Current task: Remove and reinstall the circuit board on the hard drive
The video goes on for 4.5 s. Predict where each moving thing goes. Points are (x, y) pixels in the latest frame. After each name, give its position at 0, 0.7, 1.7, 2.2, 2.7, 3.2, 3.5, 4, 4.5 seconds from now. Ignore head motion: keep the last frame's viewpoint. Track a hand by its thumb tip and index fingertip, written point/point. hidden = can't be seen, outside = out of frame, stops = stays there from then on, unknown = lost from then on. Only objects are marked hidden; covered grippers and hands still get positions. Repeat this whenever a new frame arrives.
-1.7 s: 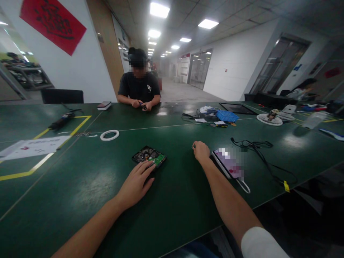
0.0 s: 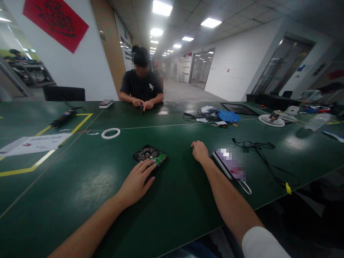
small screwdriver with dark green handle: hidden hidden hidden (203, 142) (180, 150) (174, 150) (173, 157) (173, 160) (176, 149)
left hand: (153, 177)/(158, 163) (153, 176)/(158, 163) (153, 176)/(158, 163) (153, 176)/(158, 163) (160, 168)/(161, 156) (156, 171)/(160, 161) stops
right hand: (194, 147)/(192, 146) (197, 148)/(193, 146) (196, 148)/(197, 147) (201, 141)/(201, 140) (179, 152)/(178, 151) (166, 155)/(166, 155) (162, 161)/(163, 160) (161, 161)/(163, 157) (178, 137)/(176, 146)

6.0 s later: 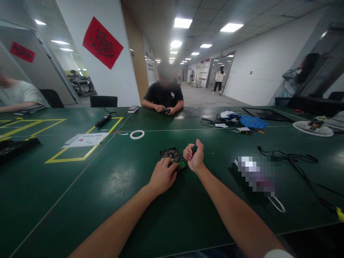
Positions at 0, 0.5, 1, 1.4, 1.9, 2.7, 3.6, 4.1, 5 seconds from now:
left hand: (175, 172)/(180, 165) (175, 173)/(180, 165) (175, 172)/(180, 165) (175, 172)/(180, 164) (175, 173)/(180, 165) (175, 173)/(180, 165) (177, 173)/(180, 165) (176, 172)/(180, 165) (165, 159)/(163, 153)
right hand: (197, 139)/(193, 153) (197, 140)/(192, 154) (196, 140)/(192, 154) (196, 141)/(192, 154) (195, 141)/(191, 155) (191, 140)/(186, 150) (188, 143)/(181, 148) (190, 144)/(185, 147) (195, 142)/(194, 144)

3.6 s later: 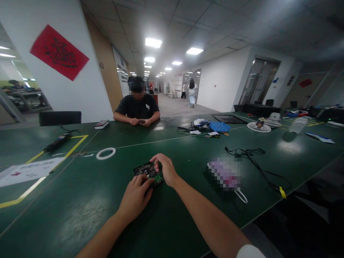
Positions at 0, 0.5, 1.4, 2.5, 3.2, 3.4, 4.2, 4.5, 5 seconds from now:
black hard drive: (148, 172) (148, 171) (148, 178) (152, 185) (148, 177) (146, 177) (135, 178) (136, 175) (165, 163)
green circuit board: (157, 178) (157, 178) (154, 181) (154, 173) (152, 165) (151, 164) (140, 166) (139, 163) (164, 153)
small screwdriver with dark green handle: (160, 167) (160, 166) hidden (172, 186) (169, 182) (166, 183) (171, 180) (170, 183) (169, 187)
left hand: (152, 187)/(156, 178) (151, 187)/(155, 178) (138, 175)/(136, 168) (149, 177)/(146, 183) (138, 172)/(150, 172) (136, 171)/(153, 171) (125, 175)/(135, 170) (126, 174)/(136, 168) (150, 161)/(156, 165)
right hand: (159, 154)/(153, 160) (161, 154)/(157, 158) (167, 152)/(167, 154) (160, 186)/(160, 185) (158, 182)/(157, 180) (156, 182)/(155, 182) (164, 179)/(164, 172) (159, 172)/(161, 166) (174, 153)/(159, 156)

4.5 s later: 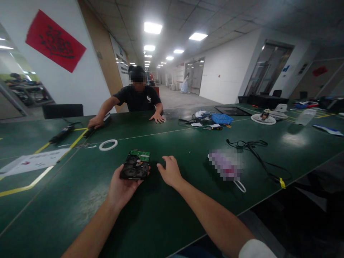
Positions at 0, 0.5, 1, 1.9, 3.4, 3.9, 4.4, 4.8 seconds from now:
black hard drive: (136, 166) (165, 155) (205, 131) (213, 138) (150, 172) (146, 170) stops
green circuit board: (140, 155) (163, 145) (205, 123) (199, 140) hidden (196, 141) (209, 134) (196, 139)
small screwdriver with dark green handle: (169, 174) (168, 178) (163, 183) (146, 184) (140, 181) (132, 177) stops
left hand: (126, 164)/(136, 159) (149, 152)/(156, 156) (164, 181)/(169, 173) (149, 180)/(147, 180) (148, 187)/(138, 163) (140, 185)/(133, 160) stops
right hand: (159, 163)/(161, 157) (174, 145)/(159, 148) (211, 122)/(201, 125) (209, 132)/(208, 135) (186, 146)/(184, 143) (199, 141)/(194, 139) (211, 135)/(211, 134) (199, 141)/(201, 141)

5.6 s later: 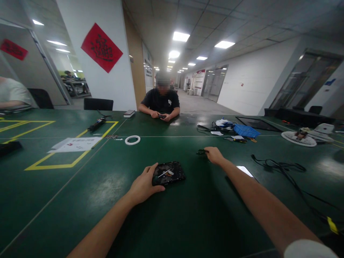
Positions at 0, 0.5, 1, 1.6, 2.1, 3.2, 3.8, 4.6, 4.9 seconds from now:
black hard drive: (169, 173) (168, 172) (165, 168) (166, 167) (167, 170) stops
green circuit board: (202, 152) (201, 145) (183, 156) (174, 166) (171, 170) (170, 177) stops
small screwdriver with dark green handle: (158, 177) (156, 174) (145, 166) (150, 169) (150, 170) (155, 173) stops
left hand: (163, 186)/(158, 162) (161, 186)/(157, 160) (148, 168)/(148, 163) (155, 170)/(152, 164) (157, 170)/(157, 168) (159, 175)/(159, 169) (160, 175)/(161, 170) stops
right hand: (207, 153)/(206, 155) (201, 150)/(201, 149) (188, 159)/(191, 156) (180, 164)/(181, 162) (179, 171)/(179, 164) (177, 184)/(174, 174) stops

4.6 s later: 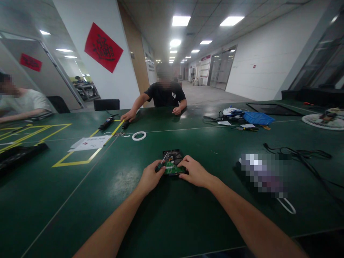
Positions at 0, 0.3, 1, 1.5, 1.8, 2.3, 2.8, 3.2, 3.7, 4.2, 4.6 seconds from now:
small screwdriver with dark green handle: (160, 165) (160, 165) (161, 168) (145, 157) (155, 165) (160, 174) stops
left hand: (165, 167)/(166, 162) (167, 167)/(167, 162) (163, 167)/(166, 164) (151, 159)/(155, 155) (156, 168)/(163, 163) (158, 177)/(171, 170) (157, 178)/(171, 170) (158, 177)/(170, 170) (158, 176)/(170, 168) (159, 176)/(170, 168) (161, 177)/(170, 171)
right hand: (181, 176)/(178, 167) (181, 176)/(178, 167) (181, 177)/(178, 168) (181, 176)/(178, 167) (181, 177)/(178, 167) (181, 177)/(178, 168) (181, 178)/(179, 167) (181, 179)/(179, 167) (180, 176)/(178, 167) (183, 169)/(182, 158) (213, 155)/(212, 152)

